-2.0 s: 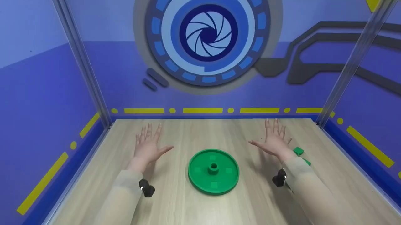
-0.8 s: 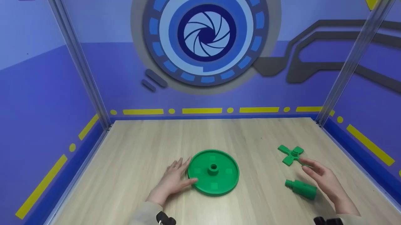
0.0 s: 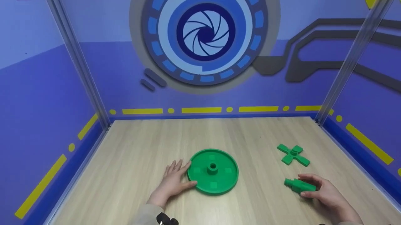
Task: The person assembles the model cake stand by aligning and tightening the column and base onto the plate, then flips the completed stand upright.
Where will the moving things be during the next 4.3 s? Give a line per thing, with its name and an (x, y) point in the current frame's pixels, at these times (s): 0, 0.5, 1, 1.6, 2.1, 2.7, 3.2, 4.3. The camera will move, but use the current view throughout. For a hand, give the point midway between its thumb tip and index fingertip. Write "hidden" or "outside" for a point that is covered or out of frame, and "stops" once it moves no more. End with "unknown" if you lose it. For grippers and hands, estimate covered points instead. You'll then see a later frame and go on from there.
green cylindrical column: (301, 186) (300, 186) (299, 180) (287, 172) (270, 164) (248, 155) (226, 149) (214, 158)
right hand: (300, 185) (300, 186) (298, 181) (289, 170) (273, 161) (252, 154) (229, 149) (216, 154)

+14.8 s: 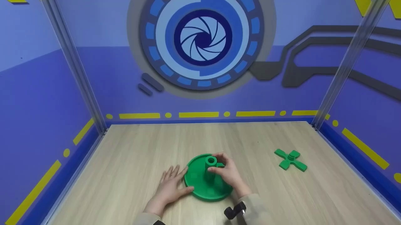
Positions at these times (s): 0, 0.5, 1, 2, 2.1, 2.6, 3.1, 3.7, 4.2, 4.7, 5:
right hand: (213, 163) (213, 164) (213, 162) (213, 163) (213, 164) (213, 164) (213, 164) (224, 160) (264, 155) (297, 155) (300, 159)

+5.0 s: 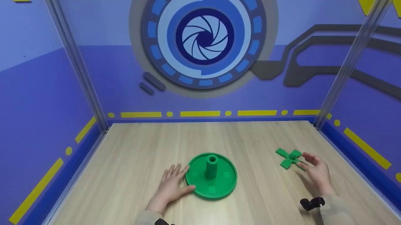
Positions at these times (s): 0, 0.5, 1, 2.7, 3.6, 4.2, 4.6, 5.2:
green cross-shaped base: (291, 158) (291, 158) (290, 159) (259, 150) (240, 150) (220, 151) (214, 153) (212, 155)
right hand: (302, 159) (300, 164) (300, 165) (272, 155) (253, 151) (235, 149) (229, 151) (227, 154)

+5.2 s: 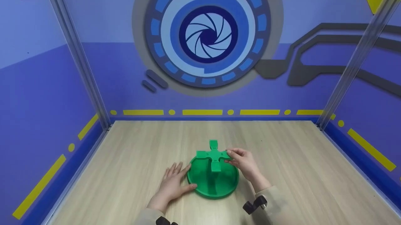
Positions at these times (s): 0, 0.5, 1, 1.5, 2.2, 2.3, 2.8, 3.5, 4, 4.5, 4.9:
right hand: (229, 153) (229, 156) (229, 159) (227, 164) (232, 158) (233, 155) (230, 148) (232, 154) (231, 159) (229, 162) (227, 163)

